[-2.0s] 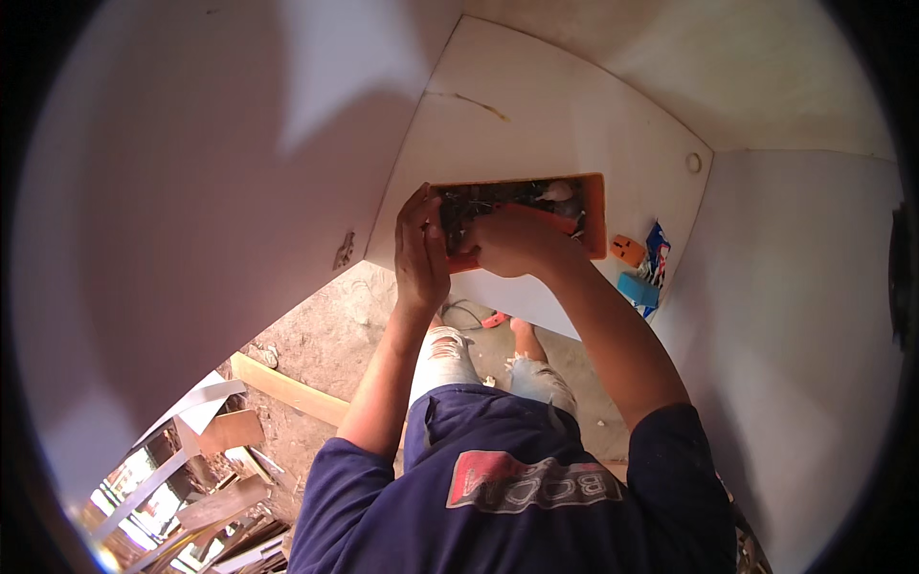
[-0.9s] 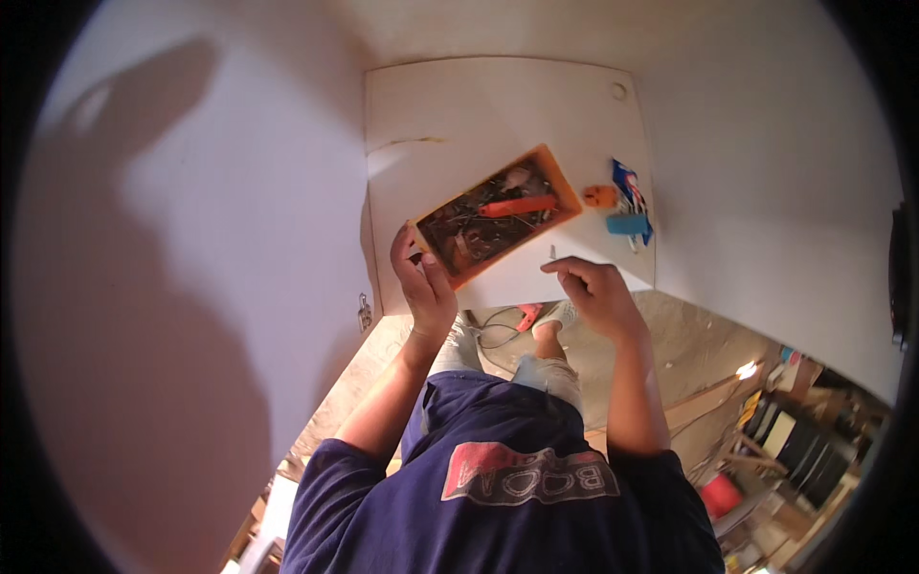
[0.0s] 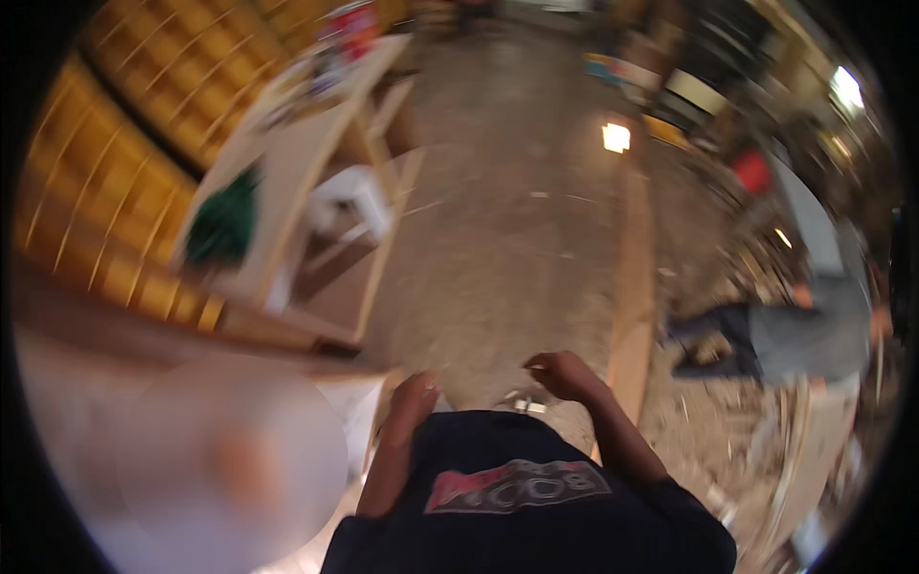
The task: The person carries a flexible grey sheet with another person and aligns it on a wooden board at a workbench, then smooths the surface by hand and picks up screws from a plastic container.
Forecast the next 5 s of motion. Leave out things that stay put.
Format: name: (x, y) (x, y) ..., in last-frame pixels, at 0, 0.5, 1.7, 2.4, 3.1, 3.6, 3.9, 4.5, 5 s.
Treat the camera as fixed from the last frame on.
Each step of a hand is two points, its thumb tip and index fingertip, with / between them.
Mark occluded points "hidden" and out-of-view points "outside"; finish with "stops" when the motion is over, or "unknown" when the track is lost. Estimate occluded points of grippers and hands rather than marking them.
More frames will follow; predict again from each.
left hand: (439, 389)/(436, 378) (483, 281)/(480, 272) (559, 123)/(553, 125) (673, 88)/(670, 89) (724, 125)/(722, 126) (786, 163)/(785, 165) (796, 176)/(794, 179) (845, 217)/(845, 219) (858, 246)/(862, 250)
right hand: (534, 374)/(529, 367) (603, 311)/(602, 309) (686, 123)/(686, 127) (751, 112)/(757, 113) (777, 138)/(781, 143) (809, 180)/(811, 183) (824, 195)/(826, 199) (830, 225)/(830, 229) (841, 237)/(840, 242)

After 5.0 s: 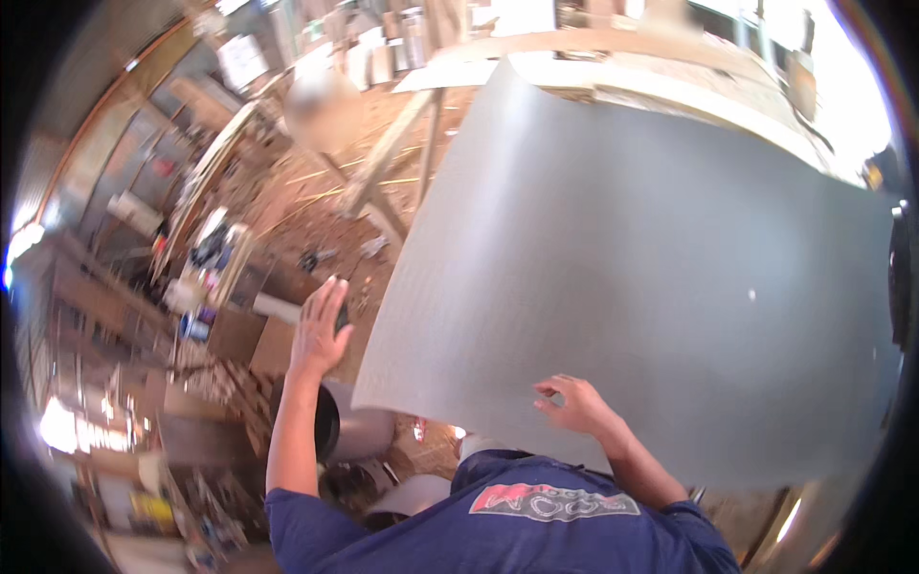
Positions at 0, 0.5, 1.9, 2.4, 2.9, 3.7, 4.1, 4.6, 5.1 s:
large flexible grey sheet: (617, 280) (614, 299) hidden hidden hidden hidden hidden hidden hidden
left hand: (347, 326)/(347, 288) (414, 312)/(416, 293) (829, 475)/(796, 426) unknown
right hand: (537, 406)/(537, 390) (431, 431)/(462, 398) outside unknown

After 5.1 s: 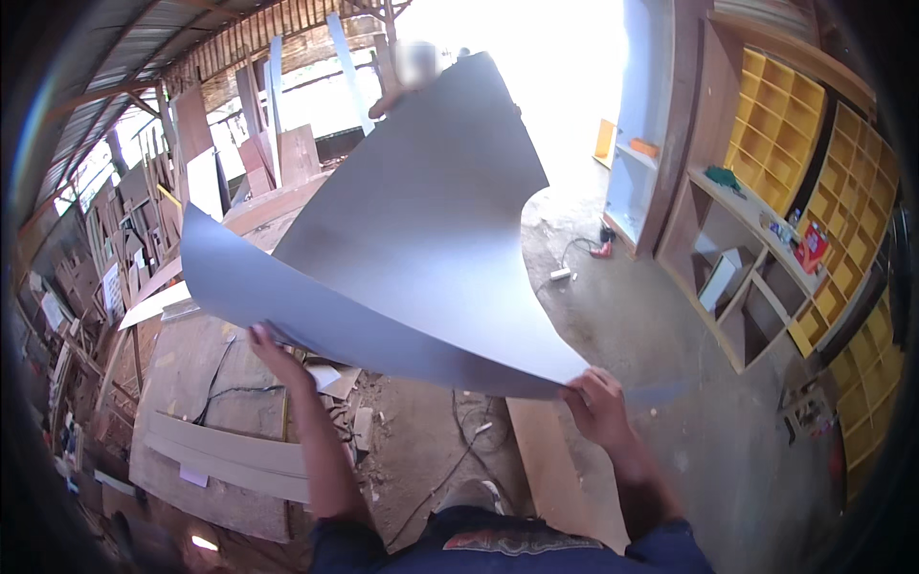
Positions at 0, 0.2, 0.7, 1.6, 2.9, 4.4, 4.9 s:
large flexible grey sheet: (416, 251) (437, 224) (485, 176) (603, 164) (598, 124) (582, 139) (576, 146)
left hand: (256, 325)/(251, 324) (211, 271)/(210, 266) (353, 123)/(370, 153) (629, 108)/(620, 127) (669, 88)/(655, 95) (539, 245)/(551, 256) (519, 270)/(522, 270)
right hand: (564, 391)/(574, 390) (603, 374)/(611, 374) (635, 363)/(636, 364) (650, 255)/(646, 239) (738, 157)/(738, 159) unknown

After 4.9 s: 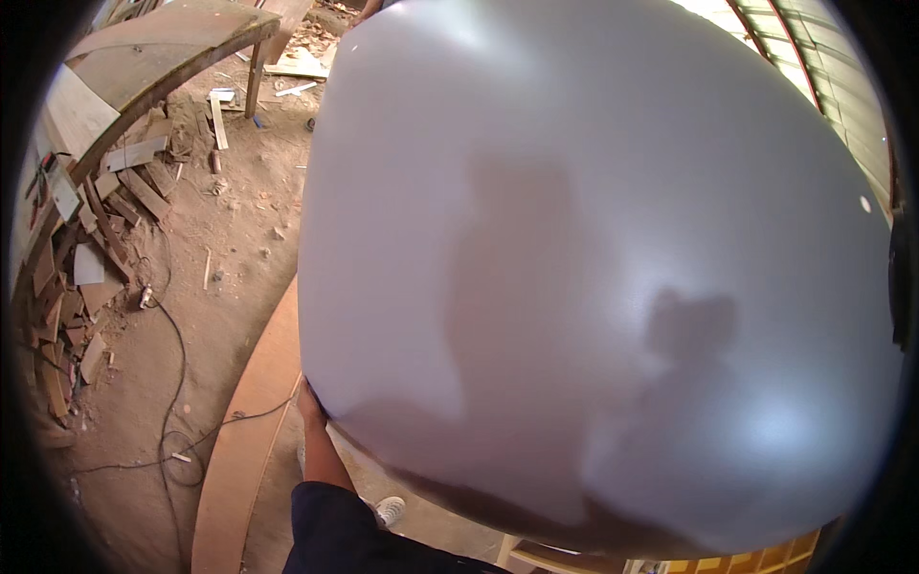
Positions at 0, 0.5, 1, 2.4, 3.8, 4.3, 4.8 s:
large flexible grey sheet: (574, 273) (565, 257) (492, 193) (326, 147) (350, 154) (359, 142) (357, 127)
left hand: (297, 373)/(311, 367) (222, 368)/(237, 364) (120, 354)/(130, 354) (153, 499)/(161, 518) (287, 463)/(288, 508) (304, 422)/(301, 470) (294, 395)/(284, 448)

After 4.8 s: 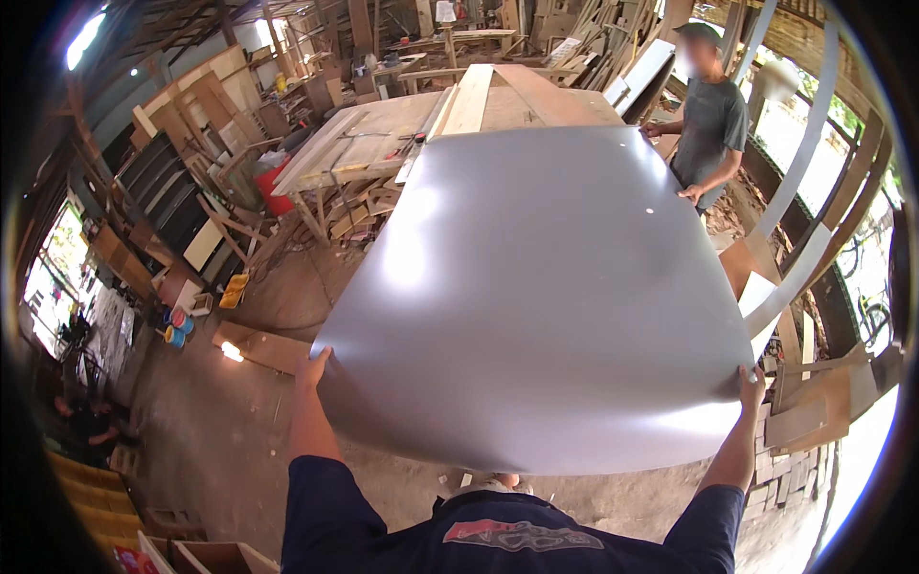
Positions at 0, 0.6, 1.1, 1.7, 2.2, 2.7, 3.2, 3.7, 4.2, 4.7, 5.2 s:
large flexible grey sheet: (538, 294) (542, 271) (537, 265) (533, 265) (532, 261) (531, 260) (530, 250) (532, 247) (526, 256) (510, 254) (484, 213)
left hand: (331, 348)/(309, 352) (344, 348)/(328, 346) (341, 356)/(331, 358) (328, 347)/(324, 366) (319, 338)/(315, 357) (310, 340)/(307, 364) (308, 324)/(306, 342) (344, 335)/(334, 351) (356, 340)/(350, 361) (361, 346)/(360, 366) (400, 354)/(403, 356)
right hand: (742, 367)/(758, 364) (745, 360)/(755, 358) (736, 353)/(745, 352) (730, 361)/(737, 365) (719, 369)/(722, 376) (716, 370)/(716, 381) (707, 331)/(709, 342) (707, 330)/(706, 347) (692, 333)/(690, 349) (533, 376)/(545, 375) (390, 289)/(399, 261)

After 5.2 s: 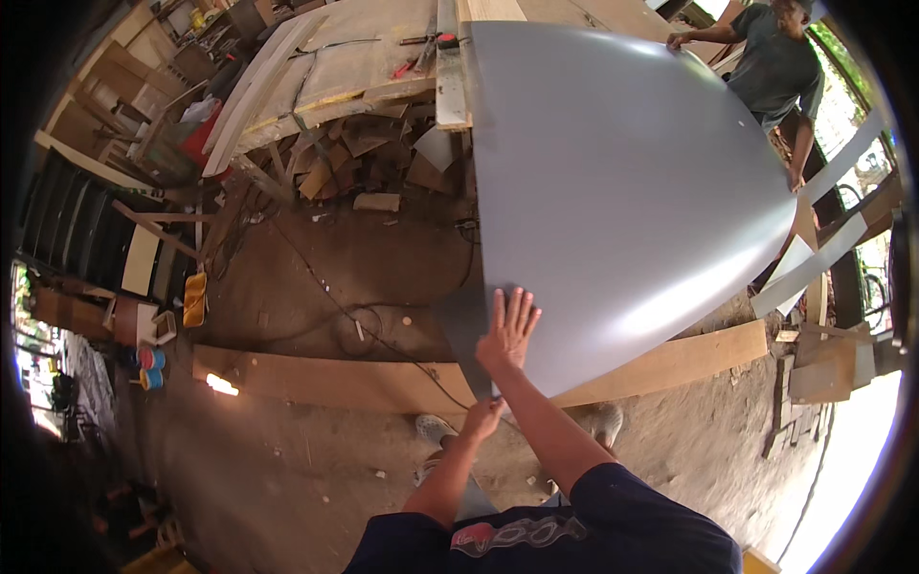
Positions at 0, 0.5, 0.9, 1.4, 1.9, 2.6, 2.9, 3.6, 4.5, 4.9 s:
large flexible grey sheet: (617, 194) (606, 187) (590, 164) (599, 147) (588, 164) (582, 126) (579, 133) (574, 132) (576, 111) (574, 139)
red and black tape measure: (447, 39) (447, 39) (447, 39) (454, 34) (384, 46) (373, 52) stops
left hand: (506, 403)/(502, 397) (449, 359)/(446, 348) (426, 218)/(427, 216) (455, 64)/(464, 48) (384, 58)/(384, 45) (526, 74)/(516, 54) (519, 69)/(504, 49) (517, 64)/(506, 47) (511, 56)/(501, 40) unknown
right hand: (492, 333)/(503, 289) (500, 336)/(503, 295) (503, 339)/(518, 300) (504, 340)/(536, 325) (502, 341)/(534, 340) (495, 337)/(522, 350) (499, 331)/(498, 351) (491, 321)/(490, 317) (496, 290)/(482, 290) (495, 269)/(483, 271)

